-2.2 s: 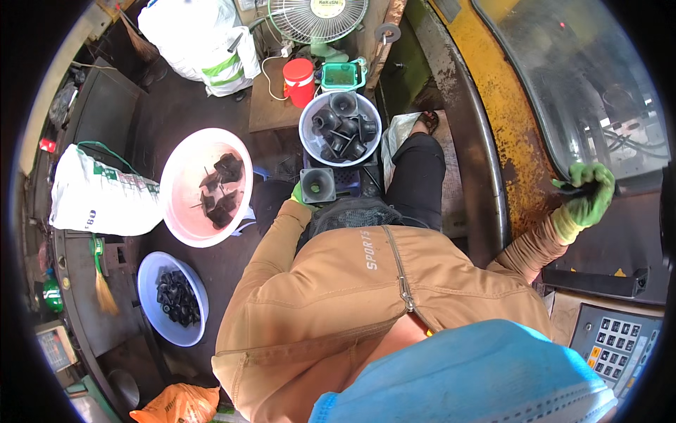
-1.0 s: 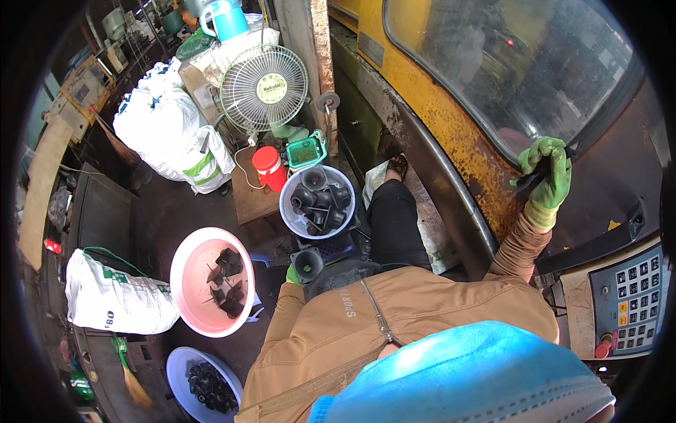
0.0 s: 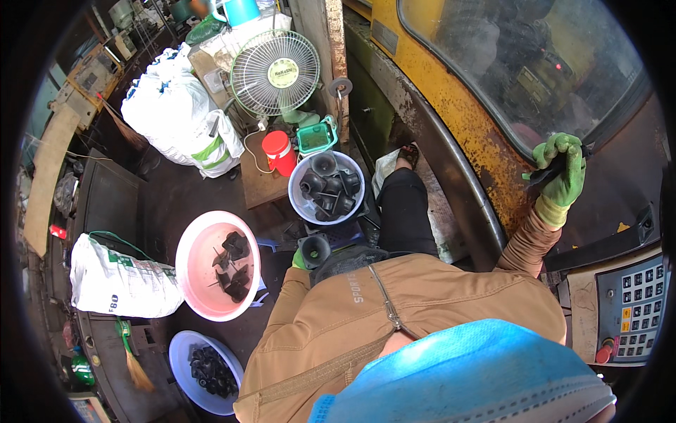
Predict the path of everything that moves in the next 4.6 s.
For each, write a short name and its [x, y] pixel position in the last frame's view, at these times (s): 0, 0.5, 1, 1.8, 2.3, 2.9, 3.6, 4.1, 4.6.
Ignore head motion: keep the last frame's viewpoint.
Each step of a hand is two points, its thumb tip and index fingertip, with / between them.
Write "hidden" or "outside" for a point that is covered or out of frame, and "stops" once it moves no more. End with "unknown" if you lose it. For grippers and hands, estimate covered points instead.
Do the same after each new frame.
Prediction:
black plastic horn-shaped part: [314, 251] [312, 246] [357, 183] [337, 210] [333, 202] [323, 183] [316, 179] [325, 216] [316, 210]
green-handled trimming knife: [544, 173] [546, 171] [394, 202] [348, 196] [347, 193] [345, 214] [374, 201] [340, 198] [339, 189]
left hand: [311, 245]/[321, 239] [304, 240]/[313, 233] [363, 194]/[340, 163] [347, 227]/[341, 201] [337, 203]/[331, 188] [324, 188]/[316, 162] [328, 183]/[310, 164] [286, 185]/[316, 176] [294, 202]/[306, 167]
right hand: [574, 148]/[559, 142] [576, 149]/[561, 141] [379, 175]/[370, 175] [356, 199]/[346, 189] [357, 203]/[347, 192] [338, 200]/[332, 202] [359, 162]/[349, 166] [343, 196]/[331, 185] [347, 195]/[336, 183]

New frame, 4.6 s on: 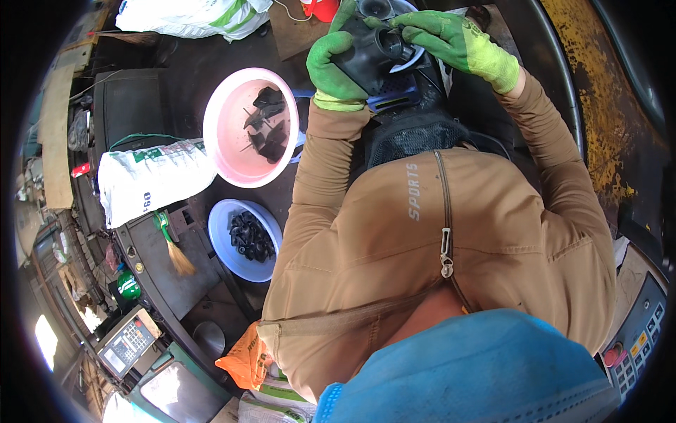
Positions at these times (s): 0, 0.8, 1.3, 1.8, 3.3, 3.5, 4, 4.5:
black plastic horn-shaped part: [372, 53] [349, 33] [323, 33] [303, 180] hidden hidden hidden hidden
black plastic horn-shaped part: hidden hidden hidden hidden [353, 20] [384, 34] [405, 54] [420, 70]
green-handled trimming knife: [402, 31] [411, 66] [471, 52] [439, 68] [431, 58] [423, 71] hidden hidden
left hand: [340, 40]/outside [366, 43]/outside [348, 44]/outside [290, 181]/[293, 175] [360, 28]/[340, 17] [394, 45]/[377, 23] [421, 60]/[388, 17] [437, 87]/[421, 44]
right hand: [413, 39]/[398, 24] [402, 42]/[387, 49] outside [427, 44]/[418, 50] [418, 31]/[412, 31] [404, 34]/[401, 33] [410, 70]/[401, 61] [409, 106]/[396, 58]

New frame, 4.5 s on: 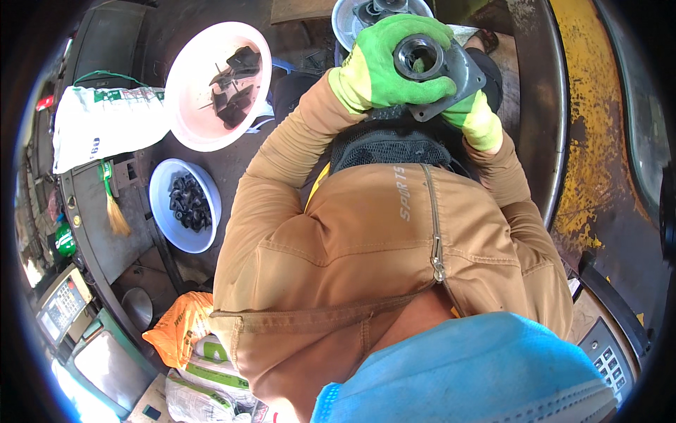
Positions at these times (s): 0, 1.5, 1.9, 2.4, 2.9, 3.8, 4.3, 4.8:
black plastic horn-shaped part: [433, 68] [446, 79] [449, 52] [449, 96] [445, 34] [446, 41] [458, 64] [444, 110]
left hand: [445, 91]/[445, 43] [447, 101]/[464, 69] [470, 73]/[453, 27] [447, 120]/[469, 90] [459, 55]/[457, 8] [468, 62]/[459, 18] [475, 90]/[473, 43] [448, 133]/[482, 111]
right hand: [402, 102]/[407, 48] [417, 96]/[406, 68] [429, 53]/[431, 28] [423, 122]/[419, 68] [419, 49]/[429, 15] [428, 57]/[430, 22] [420, 92]/[428, 42] [415, 93]/[404, 71]

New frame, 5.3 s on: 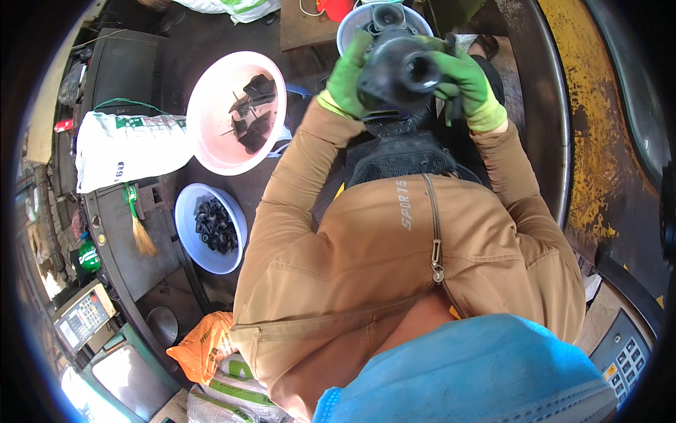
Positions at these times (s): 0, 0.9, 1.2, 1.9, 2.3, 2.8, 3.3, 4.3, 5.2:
black plastic horn-shaped part: [399, 72] [379, 70] [377, 61] [386, 48] [389, 68] [380, 60] [374, 47] [321, 40] [227, 233]
green-handled trimming knife: [451, 90] [417, 66] [412, 70] [450, 100] [434, 76] [415, 53] [410, 69] [444, 57] [434, 62]
left hand: [347, 26]/[406, 33] [348, 38]/[387, 36] [356, 47]/[379, 22] [407, 87]/outside [353, 39]/[393, 32] [351, 43]/[383, 27] [365, 59]/[377, 16] [287, 37]/[327, 8] [229, 218]/[227, 219]
right hand: [430, 55]/[411, 43] [428, 79]/[417, 58] [413, 86]/[403, 62] [435, 46]/[410, 55] [419, 57]/[397, 36] [427, 66]/[417, 47] [411, 74]/[402, 53] [445, 18]/[427, 20] [416, 36]/[408, 44]

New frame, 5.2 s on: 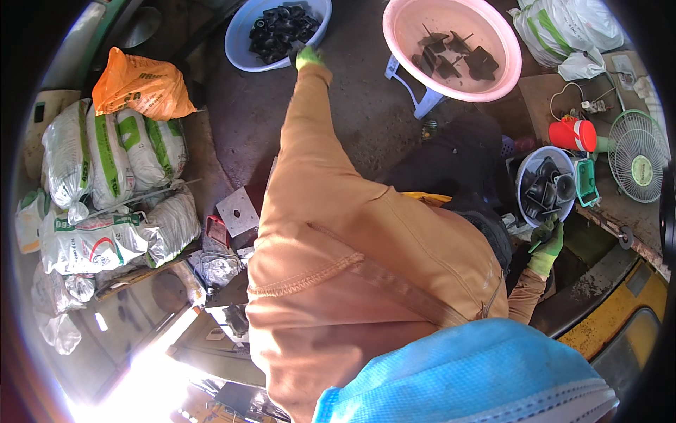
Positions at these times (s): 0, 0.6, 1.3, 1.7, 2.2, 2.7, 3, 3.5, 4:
black plastic horn-shaped part: hidden hidden [544, 178] [561, 199] [565, 203] [570, 223] [570, 245] [567, 255] [549, 262]
green-handled trimming knife: [542, 237] [538, 239] [536, 237] [536, 235] [540, 226] [539, 251] hidden hidden hidden
left hand: [321, 49]/[315, 46] [523, 147]/[522, 152] [537, 168]/[538, 165] [556, 192]/[547, 192] [560, 206]/[567, 202] [567, 239]/[591, 223] [564, 260]/[582, 239] [557, 268]/[577, 258] [537, 261]/[550, 275]
right hand: [559, 221]/[552, 213] [560, 243]/[560, 232] [563, 230]/[559, 219] [564, 223]/[561, 214] [572, 222]/[572, 216] [571, 241]/[570, 225] [548, 229]/[565, 228] [547, 241]/[570, 229] [519, 227]/[544, 211]

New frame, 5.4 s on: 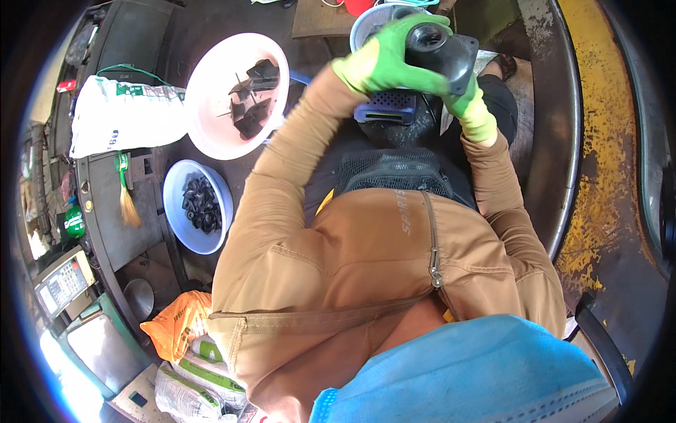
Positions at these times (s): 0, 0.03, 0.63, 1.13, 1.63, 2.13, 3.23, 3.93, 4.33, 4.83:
black plastic horn-shaped part: [440, 55] [438, 55] [438, 82] [440, 78] [439, 71] [433, 99] [377, 65] [376, 44] [384, 45] [386, 68]
green-handled trimming knife: hidden hidden hidden hidden hidden hidden [417, 59] [415, 94] [448, 128] [425, 56]
left hand: [449, 82]/[455, 42] [454, 78]/[451, 33] [444, 106]/[457, 69] [432, 97]/[463, 60] [449, 90]/[452, 47] [433, 115]/[459, 87] [353, 29]/[379, 27] [376, 59]/[371, 10] [393, 71]/[371, 17] [356, 36]/[406, 36]
right hand: [415, 82]/[414, 56] [415, 81]/[416, 56] [412, 108]/[411, 63] [414, 88]/[416, 58] [412, 87]/[417, 52] [427, 71]/[409, 69] [428, 70]/[415, 49] [411, 72]/[397, 69] [434, 65]/[406, 81] [413, 67]/[404, 44]

